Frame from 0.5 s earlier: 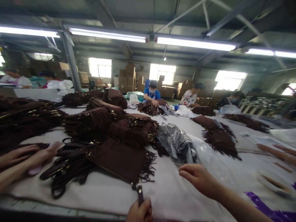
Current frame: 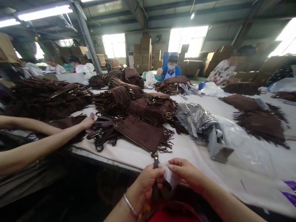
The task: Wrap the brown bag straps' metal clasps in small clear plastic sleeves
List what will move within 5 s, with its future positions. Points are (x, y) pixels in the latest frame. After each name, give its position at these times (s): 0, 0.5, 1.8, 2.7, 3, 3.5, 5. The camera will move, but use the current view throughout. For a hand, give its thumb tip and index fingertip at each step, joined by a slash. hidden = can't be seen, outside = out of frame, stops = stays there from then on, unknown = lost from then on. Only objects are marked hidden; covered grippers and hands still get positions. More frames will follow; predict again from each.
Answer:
small clear plastic sleeve: (170, 177) (173, 180) (170, 190) (170, 192) (173, 189) (175, 191) (182, 194)
left hand: (167, 172)/(164, 171) (164, 174)/(165, 177) (164, 169)/(164, 168) (166, 173)/(166, 173) (170, 173)/(168, 173) (156, 155)/(158, 159) (162, 163)/(162, 160)
right hand: (168, 167)/(167, 168) (173, 174)/(175, 179) (169, 181)/(169, 187) (168, 183)/(165, 182) (169, 177)/(168, 179) (171, 178)/(170, 187) (169, 168)/(170, 177)

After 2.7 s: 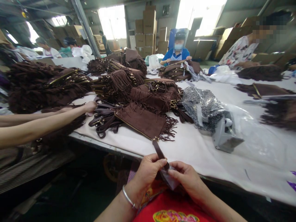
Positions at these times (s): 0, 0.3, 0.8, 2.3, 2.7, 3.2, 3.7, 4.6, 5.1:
brown fringed bag with wrist strap: (144, 122) (144, 123) (144, 123) (144, 124) (144, 124) (146, 126) (149, 128) stops
small clear plastic sleeve: (170, 178) (174, 176) (176, 178) (183, 181) (178, 179) (177, 184) (184, 187) (187, 184) (184, 185)
left hand: (168, 161)/(168, 161) (171, 161)/(170, 161) (157, 143)/(160, 147) (164, 152)/(164, 149) (161, 156)/(163, 158) (163, 156)/(164, 160) (163, 154)/(165, 157) (165, 161)/(167, 165) (165, 160)/(167, 163)
right hand: (169, 171)/(166, 169) (171, 165)/(169, 167) (172, 166)/(171, 173) (170, 156)/(171, 164) (166, 159)/(166, 160) (170, 175)/(172, 179) (171, 163)/(170, 167) (166, 155)/(164, 150) (166, 159)/(164, 151)

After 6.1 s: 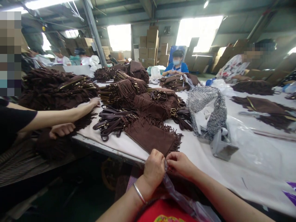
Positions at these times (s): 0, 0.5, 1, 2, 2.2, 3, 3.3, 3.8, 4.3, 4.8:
brown fringed bag with wrist strap: (153, 138) (154, 140) (153, 139) (149, 128) stops
small clear plastic sleeve: (180, 195) (180, 191) (176, 182) (186, 176) (186, 172) (186, 179) (185, 178) (185, 179) (185, 179) (181, 178)
left hand: (163, 158)/(164, 162) (168, 174)/(163, 171) (170, 175)/(170, 178) (162, 148)/(165, 144) (164, 145)/(167, 145) (163, 145)/(164, 146) (165, 148)/(167, 147) (164, 150)/(165, 149) (162, 147)/(163, 146) (162, 145)/(163, 145)
right hand: (168, 163)/(167, 165) (170, 159)/(166, 156) (177, 185)/(179, 184) (178, 162)/(181, 167) (180, 163)/(184, 170) (178, 168)/(182, 173) (178, 168)/(182, 172) (178, 169)/(182, 174) (178, 169)/(182, 175) (176, 165)/(177, 172)

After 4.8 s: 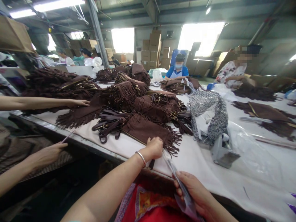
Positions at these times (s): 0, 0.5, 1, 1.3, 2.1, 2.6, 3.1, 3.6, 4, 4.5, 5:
brown fringed bag with wrist strap: (148, 130) (149, 131) (149, 132) (150, 133) (150, 138) stops
small clear plastic sleeve: (180, 185) (181, 186) (177, 178) (178, 184) (156, 199) (156, 192) (158, 191) (160, 193) (157, 195) (161, 195) (158, 193)
left hand: (161, 149)/(163, 150) (162, 148)/(162, 147) (167, 157)/(168, 161) (170, 157)/(172, 165) (161, 166)/(159, 172) (164, 168)/(163, 173) (164, 165)/(166, 168) (163, 167)/(169, 175) (165, 166)/(167, 173) (168, 158)/(170, 167) unknown
right hand: (175, 171)/(176, 179) (171, 168)/(172, 173) (169, 161)/(168, 164) (169, 165)/(169, 169) (162, 159)/(163, 162) (165, 155)/(165, 158) (164, 150)/(165, 153) (162, 156)/(166, 160) (163, 156)/(167, 160) (164, 155)/(167, 161) (171, 152)/(168, 154)

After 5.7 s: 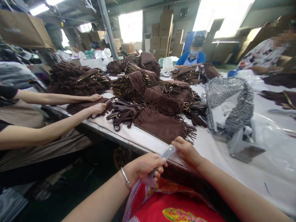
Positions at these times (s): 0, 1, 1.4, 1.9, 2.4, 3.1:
small clear plastic sleeve: (157, 166) (158, 177) (158, 179) (155, 178) (153, 180) (152, 173)
left hand: (169, 158)/(167, 165) (177, 153)/(176, 160) (173, 154)/(174, 161) (169, 154)/(170, 160) (168, 163)/(169, 169) (165, 151)/(168, 165)
right hand: (177, 147)/(172, 149) (175, 150)/(172, 150) (179, 147)/(171, 142) (178, 152)/(170, 144) (170, 154)/(166, 150) (172, 153)/(167, 149)

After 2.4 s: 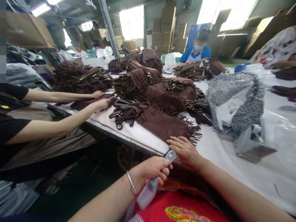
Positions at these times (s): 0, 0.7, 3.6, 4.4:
small clear plastic sleeve: (155, 179) (154, 172) hidden (170, 155)
left hand: (171, 163)/(171, 168) (167, 150)/(171, 165) unknown
right hand: (173, 154)/(169, 149) (175, 152)/(169, 148) (260, 151)/(263, 157) (171, 155)/(175, 164)

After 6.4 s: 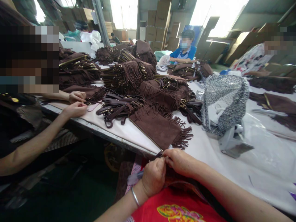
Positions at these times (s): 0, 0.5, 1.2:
small clear plastic sleeve: (143, 174) (142, 173) (149, 166)
right hand: (168, 160)/(166, 162) (170, 155)/(164, 155) (171, 141)/(166, 141)

